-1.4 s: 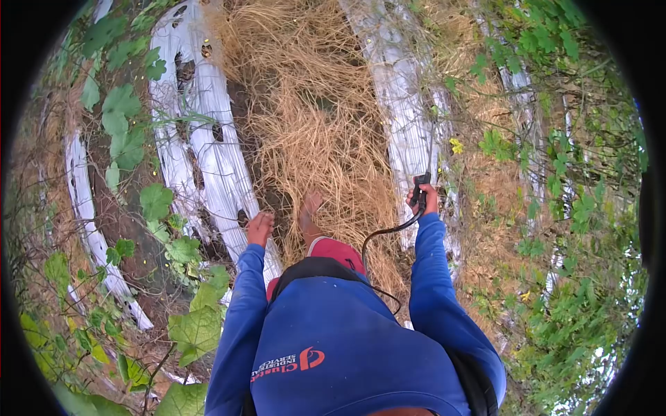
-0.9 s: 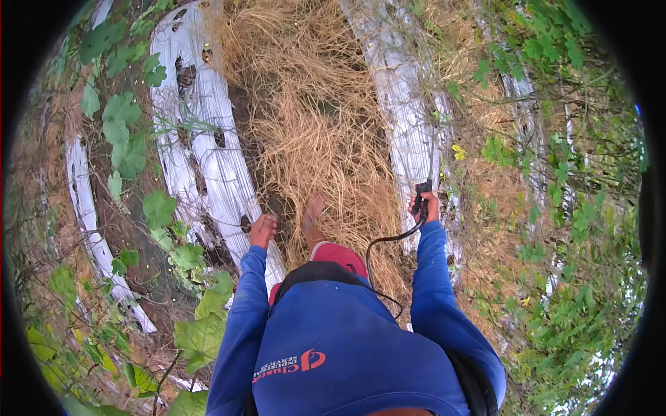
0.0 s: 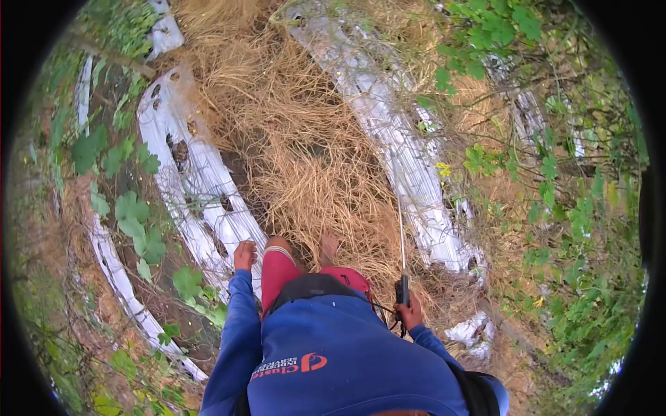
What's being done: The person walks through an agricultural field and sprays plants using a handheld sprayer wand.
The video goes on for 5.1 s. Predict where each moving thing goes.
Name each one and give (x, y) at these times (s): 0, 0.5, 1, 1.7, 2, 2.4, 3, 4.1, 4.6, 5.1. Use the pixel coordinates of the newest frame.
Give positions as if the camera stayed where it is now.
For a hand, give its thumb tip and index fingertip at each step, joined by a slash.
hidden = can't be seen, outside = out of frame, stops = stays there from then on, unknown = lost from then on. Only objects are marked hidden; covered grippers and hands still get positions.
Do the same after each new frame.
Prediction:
sprayer wand with black handle and hose: (404, 279) (377, 213) (356, 117) (376, 133) (378, 123) (385, 131) (391, 125) (381, 115) (381, 149) (322, 160)
left hand: (249, 243)/(254, 245) (244, 196)/(250, 198) (220, 145)/(224, 149) (226, 147)/(229, 153) (234, 147)/(237, 151) (232, 152)/(235, 155) (236, 147)/(239, 150) (240, 146)/(243, 151) (230, 135)/(234, 139) (219, 127)/(223, 131)
right hand: (399, 305)/(401, 291) (372, 244)/(373, 230) (350, 134)/(349, 132) (372, 155)/(373, 149) (374, 144)/(374, 143) (382, 152)/(382, 149) (389, 145)/(389, 142) (378, 134)/(378, 135) (374, 174)/(384, 164) (314, 184)/(328, 166)

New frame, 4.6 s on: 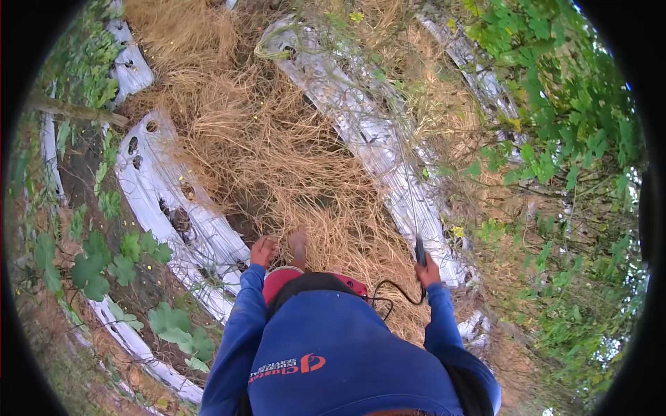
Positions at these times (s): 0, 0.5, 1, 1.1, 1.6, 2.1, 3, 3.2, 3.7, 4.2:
sprayer wand with black handle and hose: (419, 242) (383, 273) (277, 100) (264, 82) (246, 42) (242, 30) (230, 19) (231, 20) (231, 21) (209, 19)
left hand: (269, 238)/(273, 241) (248, 224)/(252, 227) (214, 202)/(220, 206) (203, 195)/(209, 199) (145, 151)/(151, 155) (140, 128)/(145, 132) (139, 81)/(143, 83) (142, 79)/(145, 82) (146, 85)/(149, 87) (154, 95)/(156, 97)
right hand: (418, 268)/(422, 255) (384, 299)/(389, 278) (275, 116)/(273, 116) (259, 92)/(256, 93) (241, 43)/(241, 46) (240, 30)/(239, 33) (225, 22)/(226, 25) (226, 22)/(227, 25) (225, 24)/(226, 27) (201, 24)/(201, 30)

